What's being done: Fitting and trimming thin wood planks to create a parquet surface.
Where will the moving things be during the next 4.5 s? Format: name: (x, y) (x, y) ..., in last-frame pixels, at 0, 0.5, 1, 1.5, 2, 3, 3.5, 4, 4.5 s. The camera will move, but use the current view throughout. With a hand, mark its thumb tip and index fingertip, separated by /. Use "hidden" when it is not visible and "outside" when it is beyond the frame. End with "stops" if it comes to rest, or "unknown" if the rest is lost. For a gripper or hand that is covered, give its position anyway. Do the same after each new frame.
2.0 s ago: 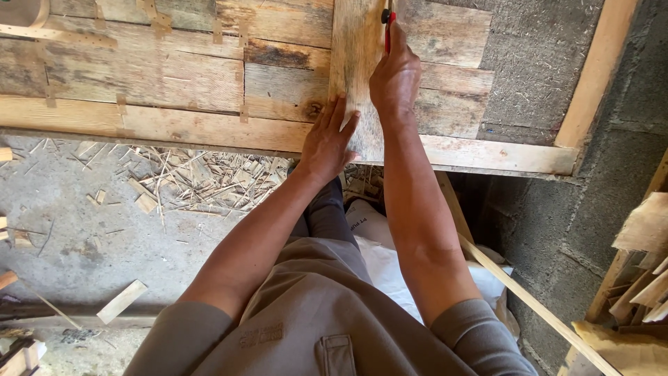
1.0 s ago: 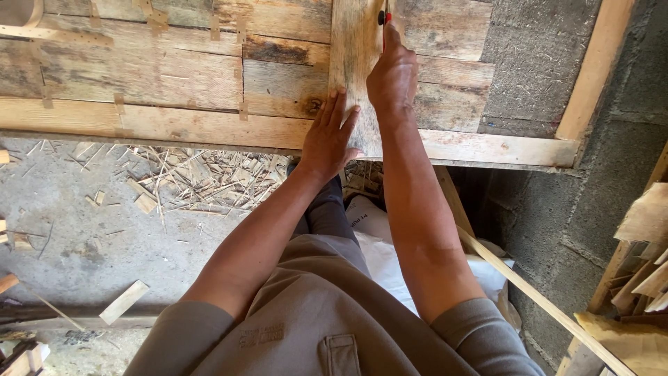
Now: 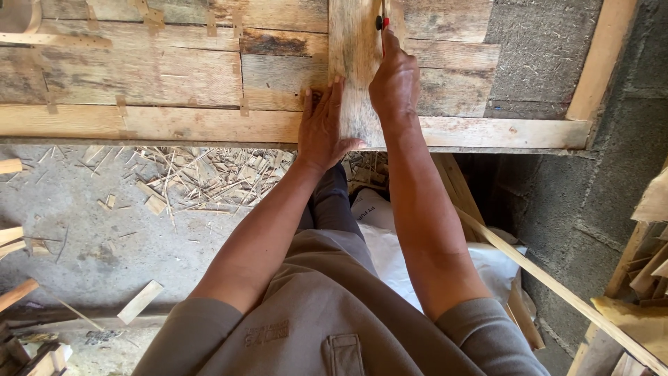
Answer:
red utility knife: (384, 26) (383, 42) (382, 52) (381, 64) (380, 76) (379, 94) (378, 100) (378, 110) (377, 121)
long wide wood plank: (360, 57) (361, 62) (361, 64) (364, 68) (363, 74) (362, 80) stops
right hand: (396, 62)/(391, 28) (390, 75)/(389, 46) (391, 83)/(390, 55) (389, 96)/(387, 68) (389, 112)/(386, 80) (386, 129)/(383, 100) (380, 132)/(383, 104) (386, 145)/(383, 116) (381, 148)/(382, 124)

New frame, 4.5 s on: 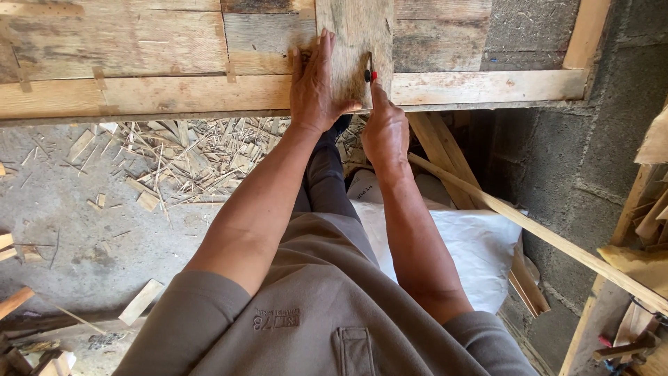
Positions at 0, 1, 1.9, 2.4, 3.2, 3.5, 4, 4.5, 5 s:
red utility knife: (372, 78) (373, 92) (373, 101) (373, 111) (373, 119) (372, 115) (370, 114) (375, 123) (406, 187)
long wide wood plank: (354, 37) (355, 46) (356, 43) (357, 41) (354, 20) (354, 11) (353, 6) (359, 1) outside
left hand: (364, 114)/(322, 33) (351, 87)/(328, 30) (350, 102)/(325, 26) (350, 101)/(324, 24) (352, 93)/(318, 16) (352, 94)/(316, 15) (351, 91)/(318, 12) (351, 95)/(322, 16) (347, 82)/(318, 4)
right hand: (377, 108)/(377, 81) (377, 117)/(376, 94) (374, 131)/(376, 106) (377, 140)/(377, 114) (371, 148)/(374, 119) (370, 146)/(373, 117) (369, 145)/(371, 116) (376, 147)/(376, 123) (409, 204)/(410, 191)

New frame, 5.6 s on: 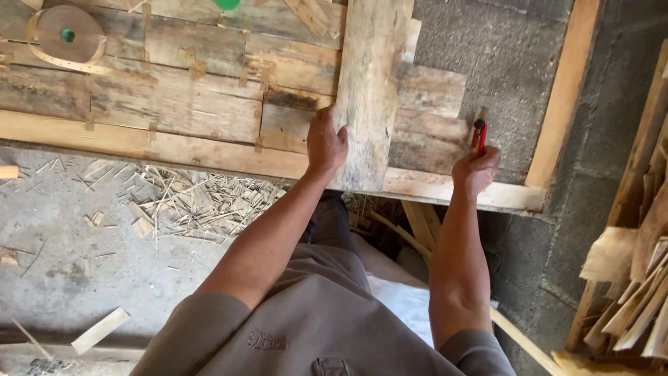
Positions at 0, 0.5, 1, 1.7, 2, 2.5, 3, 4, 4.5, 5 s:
long wide wood plank: (372, 73) (373, 60) (376, 60) (384, 50) (369, 44) (388, 28) (384, 28) (376, 36) (374, 42) (358, 54)
left hand: (349, 126)/(333, 99) (347, 103)/(327, 93) (347, 88)/(341, 93) (355, 79)/(358, 88) (329, 62)/(330, 67) (359, 18)/outside outside outside/(384, 16) (368, 7)/(366, 16) (358, 23)/(353, 24)
right hand: (477, 149)/(483, 150) (401, 115)/(404, 102) (396, 92)/(387, 100) (392, 87)/(380, 79) (409, 58)/(400, 50) (432, 1)/(427, 4) outside (397, 22)/(392, 3) (407, 27)/(401, 17) (414, 49)/(414, 42)

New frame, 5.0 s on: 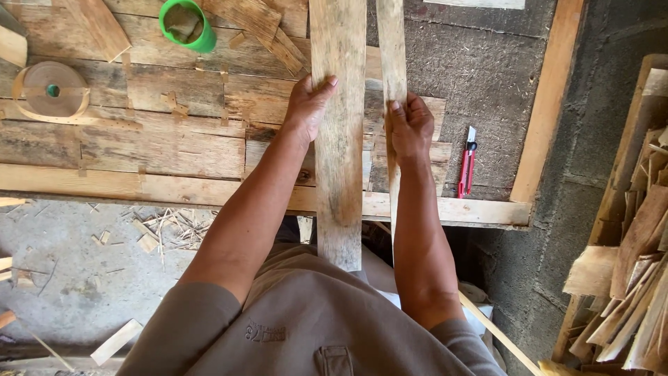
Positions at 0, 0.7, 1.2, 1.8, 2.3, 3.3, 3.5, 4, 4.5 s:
long wide wood plank: (338, 104) (342, 97) (330, 74) (318, 83) (318, 83) (324, 59) (369, 19) outside outside
long narrow wood strip: (395, 104) (390, 133) (360, 104) (203, 116) (164, 94) (46, 83) stops
left hand: (337, 78)/(333, 75) (334, 47)/(331, 45) (312, 64)/(312, 70) (189, 104)/(198, 107) (136, 84)/(131, 77) (52, 83)/(4, 88) (185, 73)/(167, 58) (306, 64)/(297, 30) (290, 35)/(297, 3)
right hand: (392, 101)/(392, 94) (387, 146)/(388, 150) (383, 142)/(377, 141) (269, 169)/(269, 149) (210, 154)/(210, 146) (330, 127)/(370, 80) (361, 99)/(412, 48) (440, 49)/outside (463, 38)/outside

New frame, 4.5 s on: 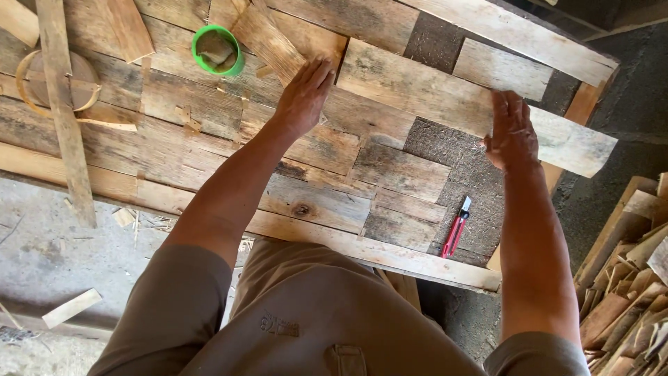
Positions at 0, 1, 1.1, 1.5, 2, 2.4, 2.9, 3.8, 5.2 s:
short pale wood plank: (502, 69) (502, 69) (502, 69) (502, 69) (502, 69) (502, 69) (502, 69) (502, 69) (505, 83)
left hand: (315, 95)/(329, 68) (319, 86)/(340, 69) (319, 87)/(340, 68) (317, 87)/(339, 71) (321, 87)/(344, 73) (315, 88)/(342, 73) (319, 89)/(341, 72) (372, 95)/(378, 82) (420, 155)/(418, 117)
right hand: (479, 143)/(495, 90) (473, 137)/(488, 87) (473, 138)/(488, 87) (471, 141)/(486, 88) (474, 138)/(487, 87) (473, 140)/(486, 87) (470, 142)/(486, 88) (466, 142)/(485, 96) (507, 106)/(522, 65)

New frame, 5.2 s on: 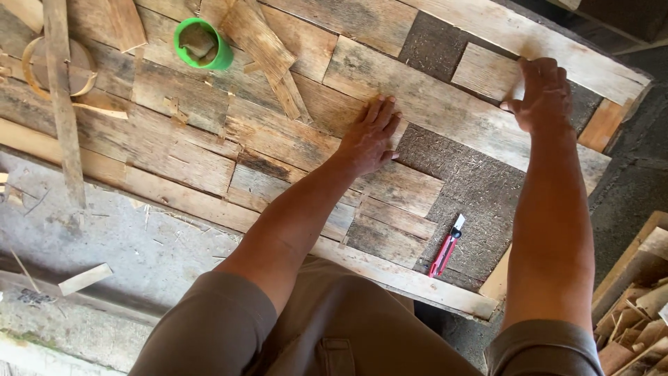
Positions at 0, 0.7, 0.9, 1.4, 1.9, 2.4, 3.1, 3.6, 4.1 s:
red utility knife: (446, 248) (446, 248) (446, 248) (446, 248) (448, 234) (432, 143) (436, 95) stops
short pale wood plank: (503, 77) (517, 82) (439, 167) (342, 211) stops
left hand: (397, 154)/(397, 112) (384, 129)/(399, 110) (377, 128)/(385, 118) (376, 116)/(396, 110) (378, 115)/(398, 100) (369, 105)/(410, 101) (378, 114)/(417, 97) (378, 119)/(381, 114) (403, 104)/(414, 82)
right hand: (504, 104)/(523, 58) (507, 132)/(546, 88) (441, 189)/(465, 152) (396, 225)/(420, 216) (437, 240)/(457, 244) (430, 163)/(441, 148) (425, 140)/(448, 97) (425, 134)/(448, 92) (433, 127)/(450, 96)

